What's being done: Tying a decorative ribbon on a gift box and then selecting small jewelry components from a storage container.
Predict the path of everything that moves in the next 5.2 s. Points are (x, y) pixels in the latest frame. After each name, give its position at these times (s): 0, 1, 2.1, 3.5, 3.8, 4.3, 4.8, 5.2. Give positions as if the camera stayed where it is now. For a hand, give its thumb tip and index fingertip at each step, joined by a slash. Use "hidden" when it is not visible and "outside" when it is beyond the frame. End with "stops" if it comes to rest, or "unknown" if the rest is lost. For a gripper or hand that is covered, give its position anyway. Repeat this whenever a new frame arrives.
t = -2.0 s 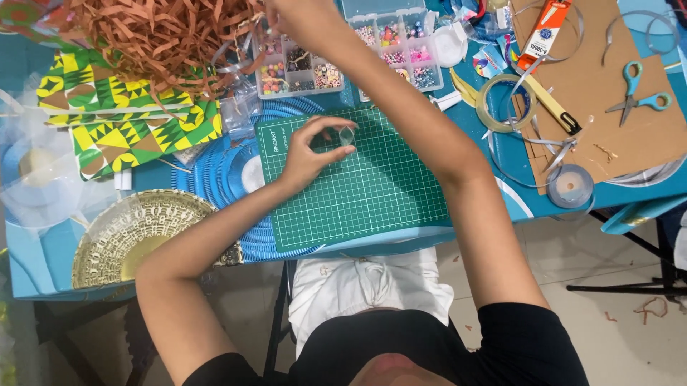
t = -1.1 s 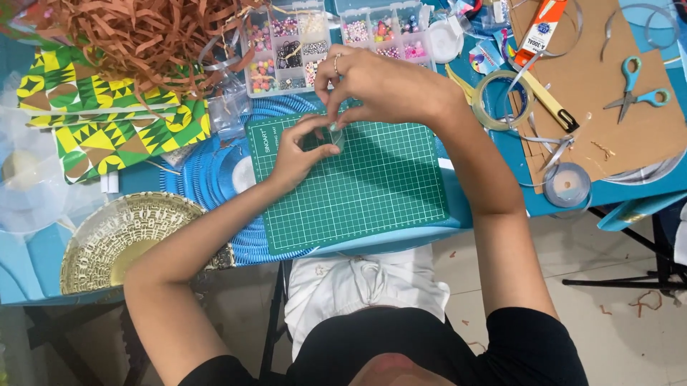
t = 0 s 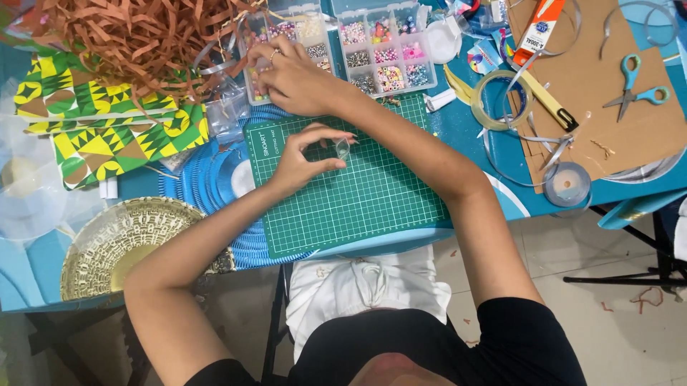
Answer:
mint green bead: hidden hidden hidden (314, 110) (332, 129) (330, 138) hidden hidden
left hand: (348, 164)/(350, 137) (342, 149)/(338, 128) (349, 163)/(348, 140) (341, 148)/(338, 121) (339, 149)/(335, 128) (335, 148)/(335, 127) (330, 135)/(340, 146) (333, 140)/(347, 151)
right hand: (267, 91)/(266, 98) (320, 115)/(317, 117) (276, 89)/(276, 90) (319, 118)/(313, 111) (338, 133)/(328, 127) (341, 136)/(329, 132) (330, 123)/(331, 128) (333, 127)/(332, 132)

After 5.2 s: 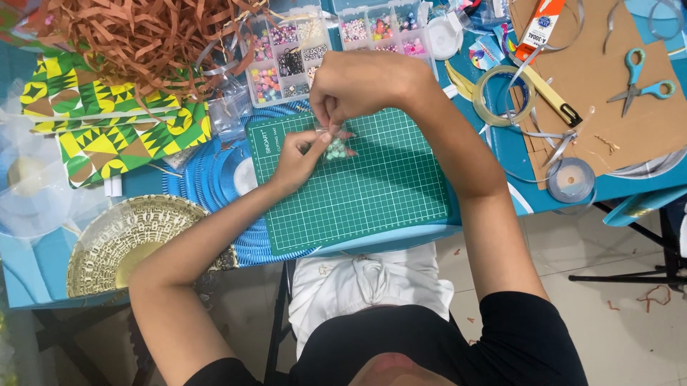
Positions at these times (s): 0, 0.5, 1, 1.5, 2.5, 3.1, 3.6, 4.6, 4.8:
small clear plastic bag with mint beads: (336, 146) (336, 136) (343, 132) (337, 138) (312, 125) (314, 111) stops
small clear plastic bag: hidden hidden hidden hidden hidden hidden (290, 118) (337, 143) (332, 140)
left hand: (333, 134)/(348, 145) (338, 139)/(346, 133) (331, 129)/(335, 126) (325, 126)/(328, 131) (362, 244)/(354, 241) (356, 225)/(358, 232) (358, 187)/(346, 184) (344, 142)/(334, 143) (336, 134)/(330, 137)
right hand: (334, 121)/(333, 127) (331, 117)/(334, 114) (345, 116)/(332, 113) (339, 124)/(344, 129) (302, 96)/(313, 102) (236, 133)/(236, 128) (293, 110)/(292, 105) (341, 145)/(342, 143) (340, 139)/(336, 136)

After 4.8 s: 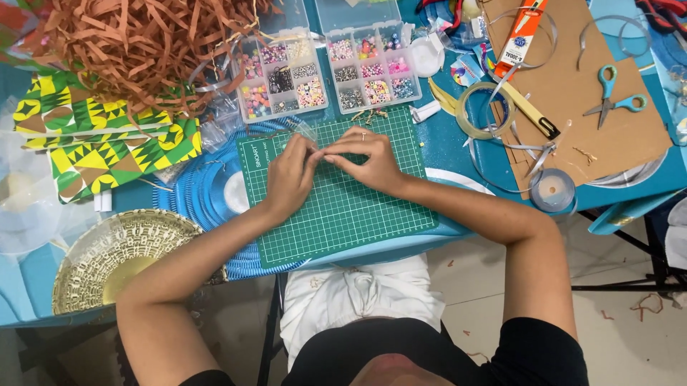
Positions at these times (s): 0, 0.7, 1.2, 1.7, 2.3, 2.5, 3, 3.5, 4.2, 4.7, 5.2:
left hand: (322, 151)/(317, 154) (321, 150)/(319, 150) (323, 153)/(322, 151) (320, 160)/(317, 163) (334, 163)/(329, 138) (334, 164)/(330, 140) (331, 165)/(327, 140) (333, 164)/(327, 142) (334, 166)/(333, 147) stops
right hand: (326, 155)/(321, 153) (326, 155)/(322, 146) (326, 154)/(321, 149) (328, 155)/(327, 157) (333, 152)/(331, 156) (331, 156)/(330, 157) (327, 158)/(327, 156) (332, 152)/(327, 155) (334, 157)/(330, 155) (384, 77)/(386, 75) (377, 79)/(383, 85)

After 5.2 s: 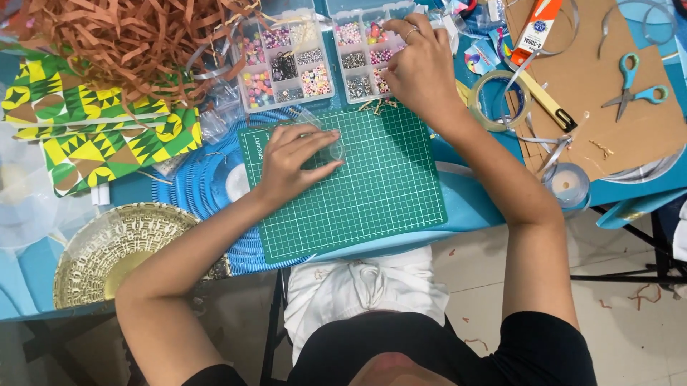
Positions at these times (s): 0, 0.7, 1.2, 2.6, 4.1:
left hand: (343, 164)/(337, 137) (336, 154)/(327, 124) (336, 156)/(328, 128) (339, 161)/(333, 134) (340, 168)/(336, 140)
right hand: (385, 67)/(392, 73) (338, 123)/(338, 119) (358, 88)/(356, 82) (399, 82)/(403, 89) (389, 69)/(387, 67)

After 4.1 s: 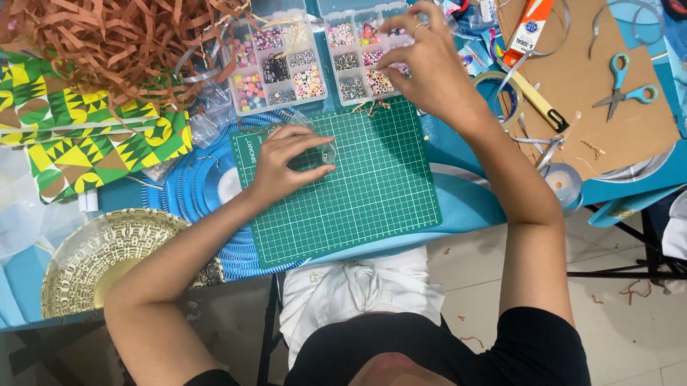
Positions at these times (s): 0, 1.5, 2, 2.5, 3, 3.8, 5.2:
right hand: (382, 69)/(380, 68) (372, 91)/(376, 93) (333, 132)/(338, 123) (356, 97)/(351, 85) (379, 78)/(389, 84) (330, 142)/(334, 137) (364, 149)/(363, 148)

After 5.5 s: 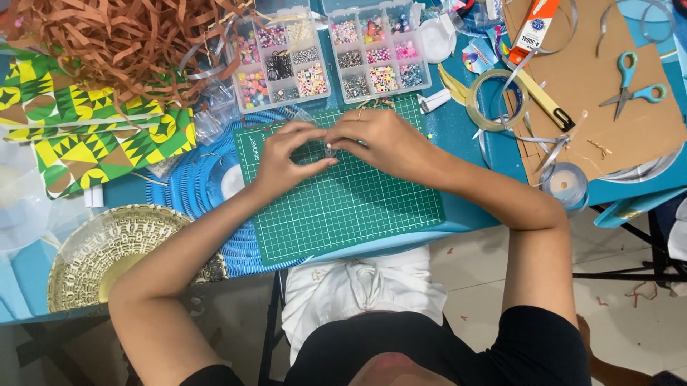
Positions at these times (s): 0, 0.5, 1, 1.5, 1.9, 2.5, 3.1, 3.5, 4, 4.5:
right hand: (336, 142)/(329, 142) (397, 68)/(396, 71) (379, 71)/(376, 70) (387, 76)/(384, 75) (378, 79)/(385, 80) (334, 133)/(333, 131) (385, 50)/(389, 52) (384, 67)/(381, 65) (389, 70)/(385, 69) (385, 71)/(380, 65)

